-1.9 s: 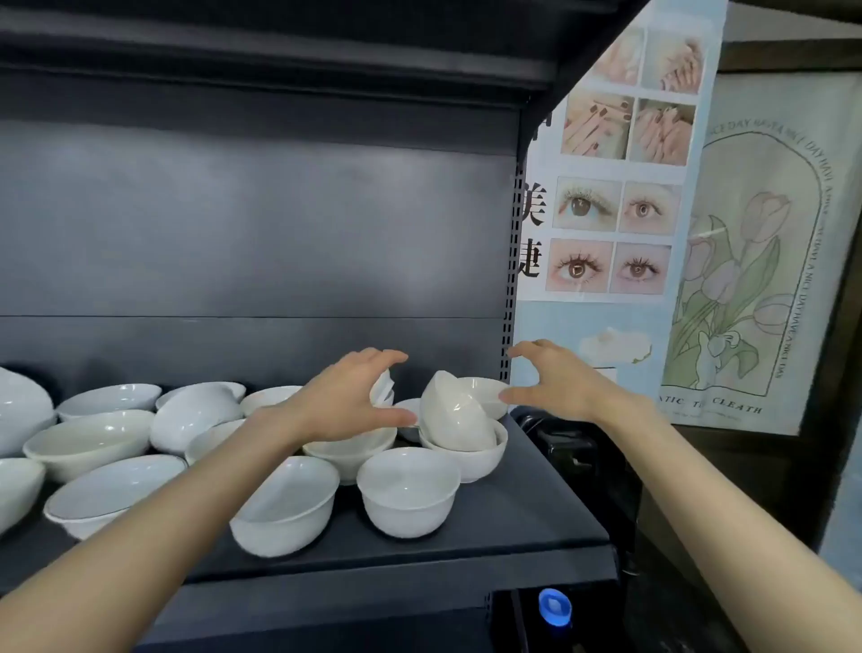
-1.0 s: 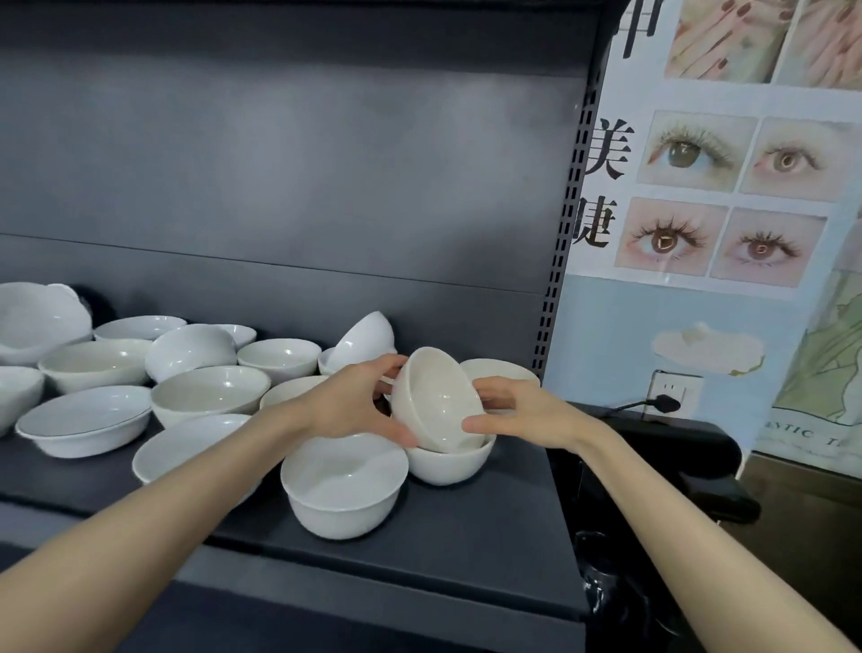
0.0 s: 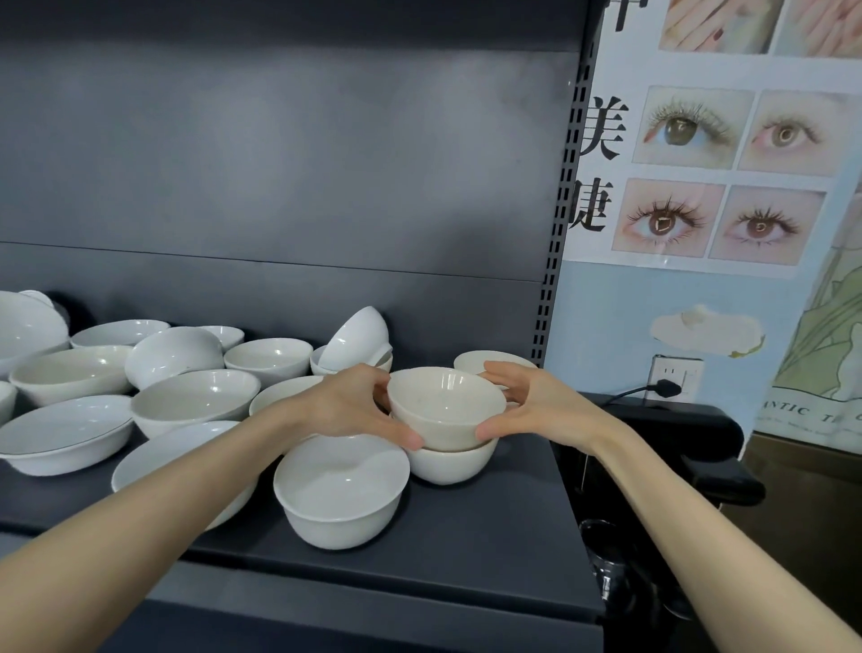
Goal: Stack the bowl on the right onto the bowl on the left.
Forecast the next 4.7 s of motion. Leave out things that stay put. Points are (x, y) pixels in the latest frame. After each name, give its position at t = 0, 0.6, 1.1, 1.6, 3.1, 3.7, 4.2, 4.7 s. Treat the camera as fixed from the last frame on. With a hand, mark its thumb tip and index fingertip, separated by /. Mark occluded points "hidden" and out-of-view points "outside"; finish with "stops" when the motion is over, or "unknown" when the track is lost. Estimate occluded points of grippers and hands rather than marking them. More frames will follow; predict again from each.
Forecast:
cream ceramic bowl: (446, 407) (458, 408) (458, 411) (475, 369) (500, 349) (499, 350) (502, 349) (495, 349)
cream ceramic bowl: (448, 462) (448, 462) (456, 456) (473, 415) (499, 379) (500, 380) (502, 377) (492, 375)
left hand: (421, 450)/(405, 417) (439, 451)/(413, 395) (455, 446)/(433, 399) (469, 398)/(444, 374) (499, 368)/(475, 339) (500, 371)/(476, 341) (498, 374)/(459, 348) (401, 352)/(401, 305)
right hand: (473, 435)/(472, 367) (491, 459)/(496, 394) (471, 478)/(479, 420) (488, 433)/(497, 381) (511, 388)/(516, 357) (509, 396)/(518, 360) (524, 398)/(526, 369) (502, 356)/(520, 310)

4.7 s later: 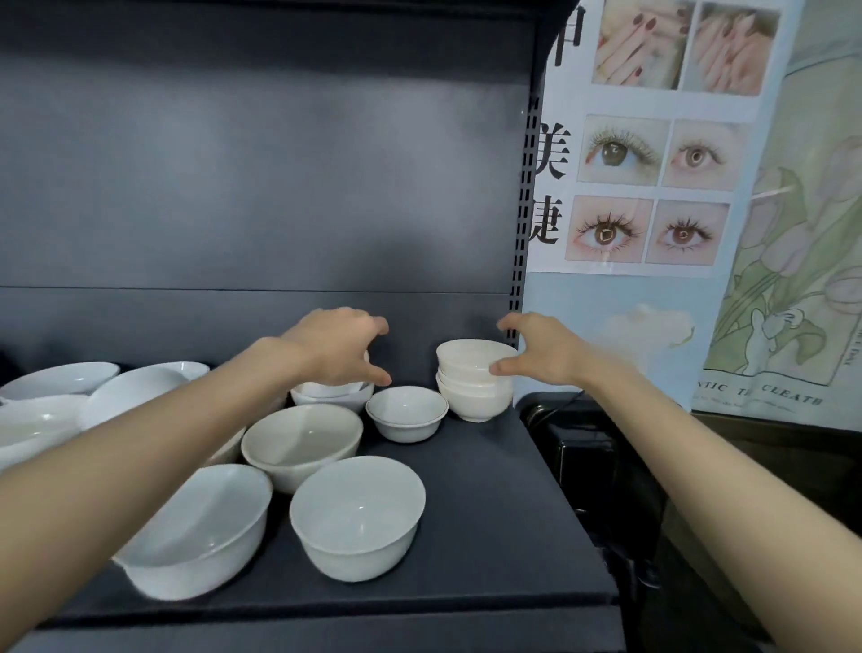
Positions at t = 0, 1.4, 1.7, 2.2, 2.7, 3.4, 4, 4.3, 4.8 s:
white flared-rim bowl: (195, 530) (195, 530) (190, 533) (359, 458) (460, 445) (471, 442) (470, 441) (472, 443) (479, 443)
white flared-rim bowl: (357, 516) (357, 516) (364, 514) (419, 517) (465, 502) (471, 488) stops
left hand: (392, 372)/(385, 325) (214, 586)/(139, 459) (203, 595)/(163, 489) (367, 508)/(334, 432) (464, 484)/(446, 427) (481, 461)/(443, 401) (475, 460)/(432, 403) (472, 471)/(464, 427) (379, 418)/(370, 362)
right hand: (488, 367)/(498, 322) (320, 575)/(354, 481) (329, 567)/(375, 477) (389, 562)/(421, 489) (467, 518)/(470, 470) (481, 512)/(482, 443) (483, 513)/(486, 445) (496, 519)/(484, 472) (463, 422)/(470, 365)

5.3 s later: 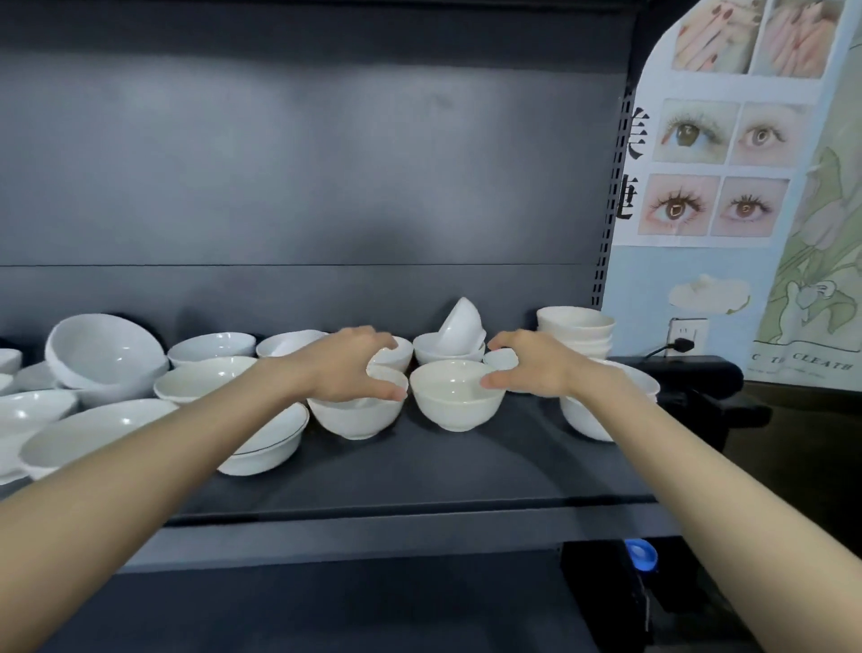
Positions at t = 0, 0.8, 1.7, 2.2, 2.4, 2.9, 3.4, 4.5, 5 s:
cream ceramic bowl: (457, 393) (456, 395) (419, 362) (408, 374) (406, 378) (402, 385) (398, 385) (584, 263) (588, 277)
cream ceramic bowl: (357, 408) (360, 400) (389, 412) (395, 419) (401, 421) (395, 425) (388, 424) (584, 294) (594, 302)
left hand: (408, 389)/(398, 341) (367, 421)/(347, 349) (384, 434)/(374, 356) (377, 441)/(377, 369) (372, 439)/(373, 371) (373, 441)/(387, 386) (374, 439)/(384, 403) (567, 301)/(551, 279) (577, 311)/(555, 287)
right hand: (477, 377)/(486, 343) (439, 406)/(487, 356) (406, 376)/(454, 319) (395, 393)/(441, 332) (400, 399)/(439, 341) (384, 406)/(424, 359) (406, 407)/(406, 381) (595, 270)/(599, 257) (602, 285)/(603, 267)

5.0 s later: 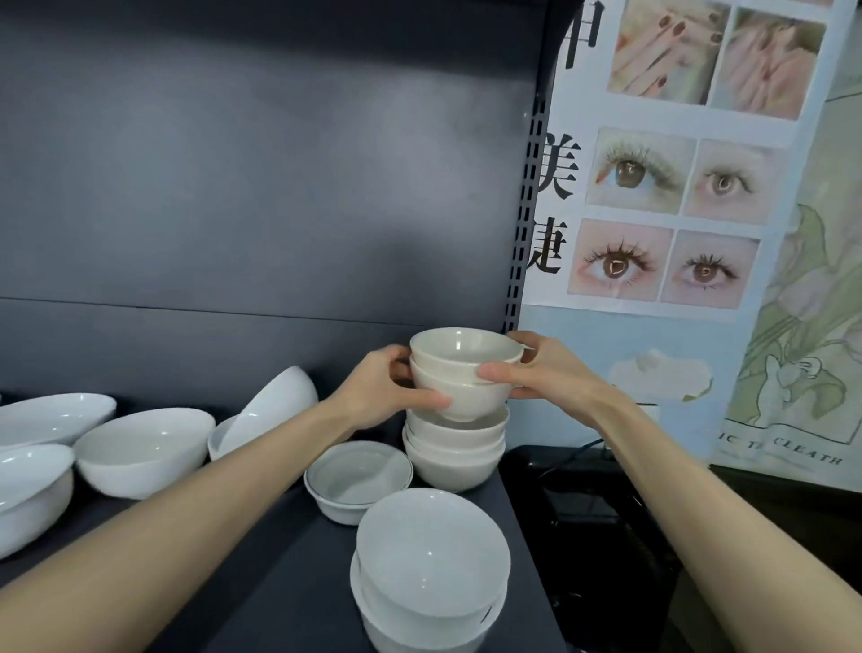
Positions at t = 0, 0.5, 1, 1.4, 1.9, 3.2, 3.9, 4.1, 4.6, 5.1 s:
cream ceramic bowl: (465, 354) (463, 374) (459, 379) stops
cream ceramic bowl: (462, 396) (460, 409) (457, 414) (457, 416) (458, 416) (457, 407) stops
left hand: (444, 403)/(427, 362) (444, 420)/(431, 381) (441, 427)/(428, 384) (442, 436)/(427, 386) (443, 434)/(431, 390) (414, 418)/(394, 380) outside/(19, 287) outside outside outside
right hand: (477, 370)/(488, 342) (472, 395)/(483, 367) (472, 399)/(484, 370) (471, 398)/(477, 374) (471, 396)/(479, 377) (473, 383)/(493, 340) (158, 365)/(199, 302) outside/(60, 345) outside outside

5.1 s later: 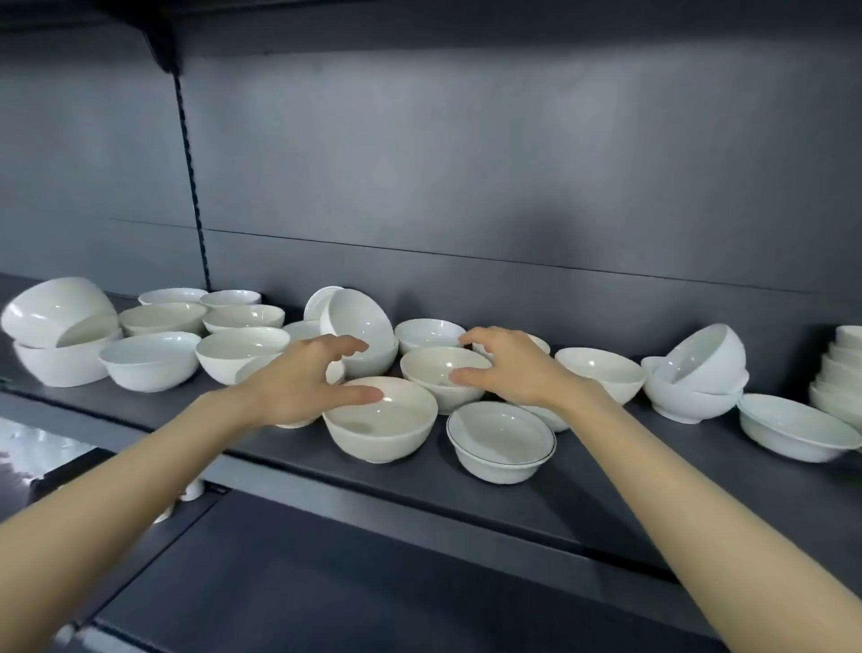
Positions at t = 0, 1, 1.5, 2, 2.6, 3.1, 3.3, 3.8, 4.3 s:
cream ceramic bowl: (381, 419) (395, 417) (424, 366) (680, 334) outside outside outside outside outside
left hand: (381, 390)/(371, 339) (345, 447)/(333, 384) (371, 395)/(351, 325) (659, 372)/(631, 297) outside outside outside outside outside
right hand: (449, 370)/(457, 335) (370, 440)/(402, 423) (408, 391)/(432, 349) (726, 346)/(774, 302) outside outside outside outside outside

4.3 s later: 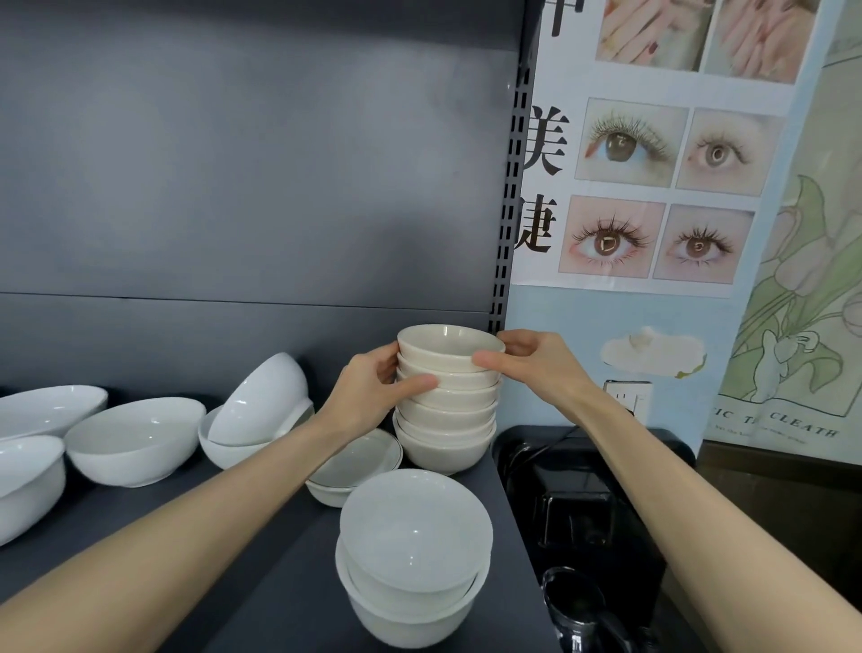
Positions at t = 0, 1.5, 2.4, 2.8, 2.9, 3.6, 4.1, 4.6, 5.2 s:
white flared-rim bowl: (415, 539) (415, 539) (415, 539) (415, 539) (416, 533) (332, 501) outside outside outside
white flared-rim bowl: (411, 621) (411, 621) (411, 621) (411, 621) (411, 621) (319, 574) outside outside outside
left hand: (433, 378)/(429, 346) (379, 367)/(367, 329) (198, 576)/(244, 467) outside/(325, 513) outside/(345, 515) (277, 607)/(279, 514) outside outside outside
right hand: (475, 354)/(485, 337) (451, 346)/(468, 305) (360, 529)/(417, 453) (372, 581)/(448, 485) (376, 584)/(453, 499) (282, 554)/(323, 521) outside outside outside

